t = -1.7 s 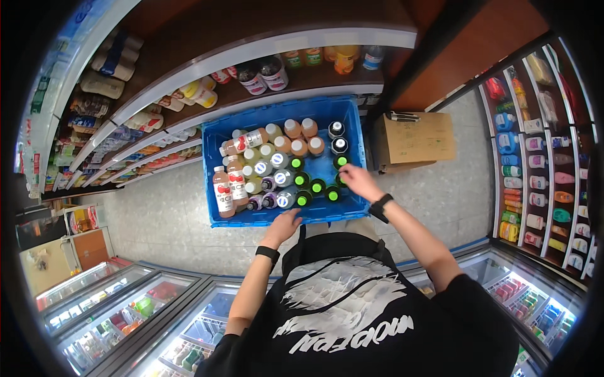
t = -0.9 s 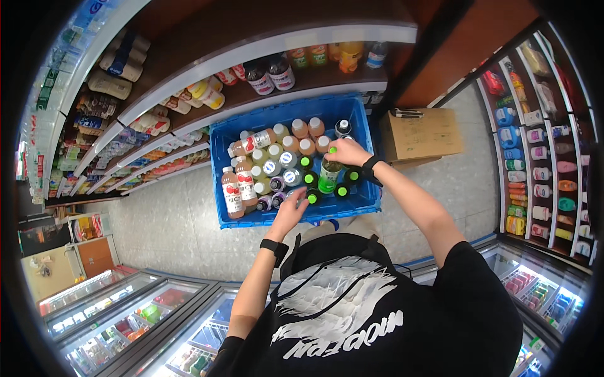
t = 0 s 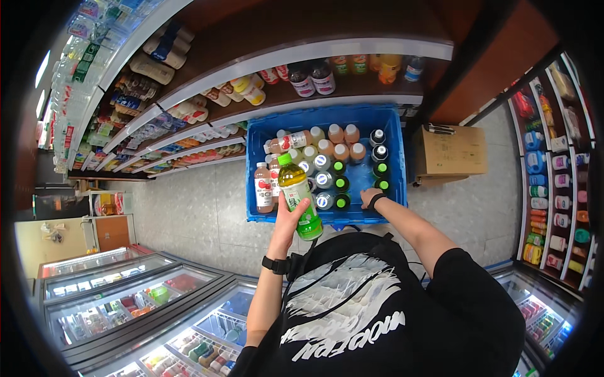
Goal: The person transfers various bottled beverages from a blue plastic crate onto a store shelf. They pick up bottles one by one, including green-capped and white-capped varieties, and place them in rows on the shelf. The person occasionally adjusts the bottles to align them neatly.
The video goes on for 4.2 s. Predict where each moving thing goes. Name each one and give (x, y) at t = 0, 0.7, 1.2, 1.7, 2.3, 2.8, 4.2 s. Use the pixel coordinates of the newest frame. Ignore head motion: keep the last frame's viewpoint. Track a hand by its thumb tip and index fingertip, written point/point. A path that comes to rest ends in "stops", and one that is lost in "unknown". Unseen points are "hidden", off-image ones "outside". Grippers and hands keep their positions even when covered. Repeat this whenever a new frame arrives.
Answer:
green-capped green tea bottle: (298, 197) (291, 199) (295, 198) (291, 205) (292, 204) (295, 205) outside
green-capped green tea bottle: (373, 186) (378, 152) (416, 5) outside outside outside outside
left hand: (307, 201)/(296, 188) (297, 196)/(290, 190) (299, 197)/(292, 189) (294, 203)/(289, 196) (297, 202)/(291, 195) (303, 206)/(289, 197) outside
right hand: (364, 206)/(365, 196) (393, 132)/(389, 129) outside outside (400, 5)/outside outside (449, 225)/(447, 224)

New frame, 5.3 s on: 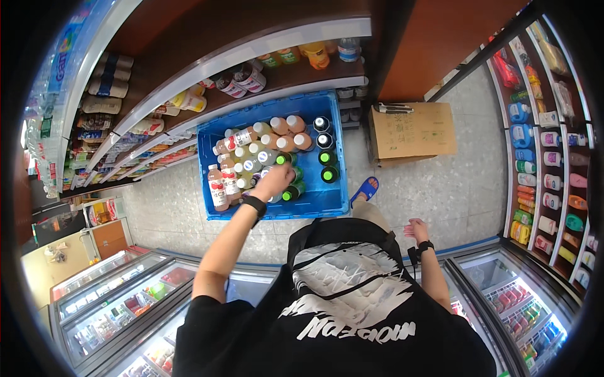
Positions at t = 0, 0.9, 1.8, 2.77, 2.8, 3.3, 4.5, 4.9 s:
green-capped green tea bottle: (292, 193) (283, 183) (234, 97) outside outside hidden hidden outside
green-capped green tea bottle: (328, 174) (328, 174) (328, 174) (328, 174) (328, 174) (328, 174) (290, 174) (241, 193)
left hand: (295, 176)/(291, 172) (279, 169)/(278, 165) (254, 101)/(228, 82) outside outside (286, 198)/(284, 184) (292, 197)/(274, 165) (251, 200)/(237, 184)
right hand: (412, 220)/(408, 220) (371, 191)/(373, 179) (310, 127)/(320, 83) (415, 247)/(419, 244) (415, 243)/(420, 240) (382, 165)/(384, 157) (284, 153)/(290, 159) (317, 147)/(321, 144)

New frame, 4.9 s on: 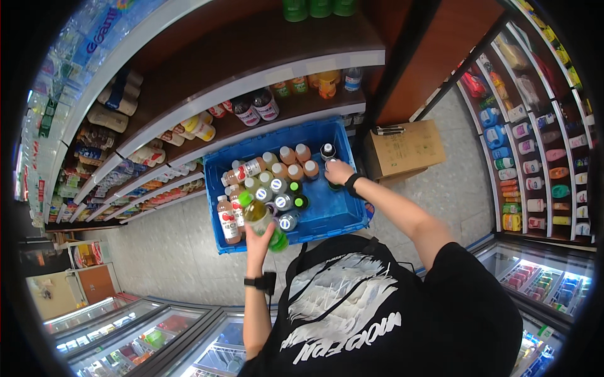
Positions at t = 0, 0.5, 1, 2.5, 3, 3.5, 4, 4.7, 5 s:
green-capped green tea bottle: (261, 220) (237, 289) (249, 247) (259, 243) (266, 106) (282, 18) (291, 13) stops
green-capped green tea bottle: (335, 182) (333, 171) (329, 152) (321, 11) stops
left hand: (273, 225)/(254, 212) (244, 287)/(228, 283) (259, 249)/(241, 240) (271, 246)/(251, 236) (273, 118)/(257, 75) (290, 12)/(262, 8) (287, 14)/(260, 8) (298, 242)/(298, 236) (285, 237)/(285, 232)
right hand: (326, 171)/(329, 169) (328, 189)/(331, 187) (344, 129)/(346, 126) outside (356, 162)/(352, 150) (431, 247)/(430, 247) (417, 190)/(416, 192) (314, 17)/(327, 6) (329, 16)/(342, 9)

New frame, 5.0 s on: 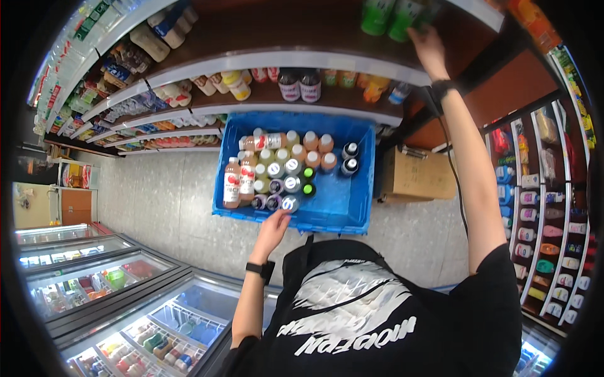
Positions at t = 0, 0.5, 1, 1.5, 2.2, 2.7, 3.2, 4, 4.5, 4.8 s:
green-capped green tea bottle: (308, 189) (313, 189) (319, 189) (331, 184) (404, 214) (436, 67) (412, 31) (421, 26) (417, 25) (410, 28)
green-capped green tea bottle: (309, 173) (309, 173) (309, 173) (309, 173) (313, 179) (316, 183) (323, 141) (386, 14) (387, 20) (384, 19)
left hand: (288, 218)/(289, 212) (315, 194)/(310, 184) (320, 190)/(318, 178) (325, 142)/(319, 149) (308, 173)/(307, 169) (318, 186)/(310, 178) (317, 137)/(305, 128) outside outside (381, 17)/outside
right hand: (409, 29)/(422, 27) (403, 267)/(402, 267) (398, 256)/(396, 255) (322, 203)/(335, 178) (394, 230)/(411, 209) (416, 82)/(432, 62) (402, 40)/(417, 25) (427, 156)/(425, 153) (410, 52)/(424, 40) (404, 44)/(416, 34)

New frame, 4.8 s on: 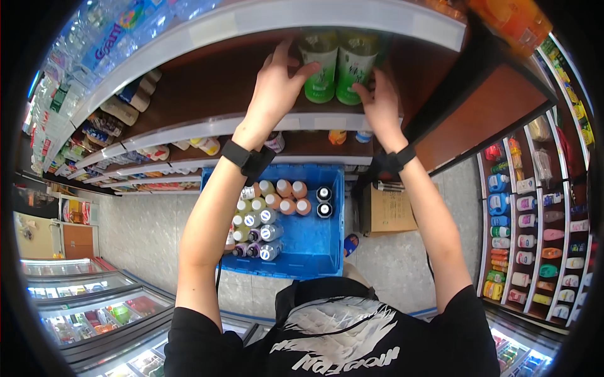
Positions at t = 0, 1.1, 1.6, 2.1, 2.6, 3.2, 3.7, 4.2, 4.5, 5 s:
white-capped dark tea bottle: (325, 210) (315, 217) (288, 258) (300, 245) (402, 135) (390, 41) (394, 66) stops
left hand: (314, 67)/(292, 44) (224, 296)/(227, 292) (290, 281)/(292, 235) (315, 257)/(295, 221) (302, 246)/(301, 227) (267, 309)/(264, 302) (262, 295)/(261, 288) (291, 228)/(289, 226) (315, 199)/(312, 186) (325, 205)/(317, 198)
right hand: (354, 85)/(369, 69) (316, 215)/(322, 203) (299, 241)/(298, 238) (309, 251)/(331, 222) (379, 139)/(414, 107) (373, 47)/(398, 32) (367, 128)/(379, 107) (407, 305)/(404, 307) (407, 335)/(404, 336) (425, 324)/(422, 325)

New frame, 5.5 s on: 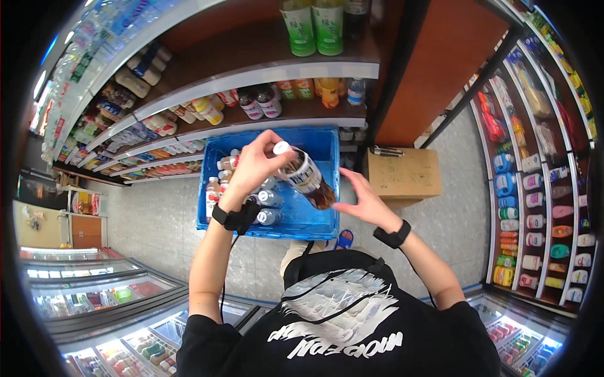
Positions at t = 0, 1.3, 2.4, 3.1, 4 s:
white-capped dark tea bottle: (304, 175) (359, 12) hidden (354, 20) hidden
left hand: (292, 152)/(283, 148) (280, 298)/(282, 298) (225, 264)/(228, 261) (264, 210)/(264, 205) (266, 199)/(268, 194)
right hand: (336, 205)/(343, 169) (346, 17)/(369, 9) (389, 260)/(387, 262) (245, 225)/(244, 221) (255, 216)/(255, 216)

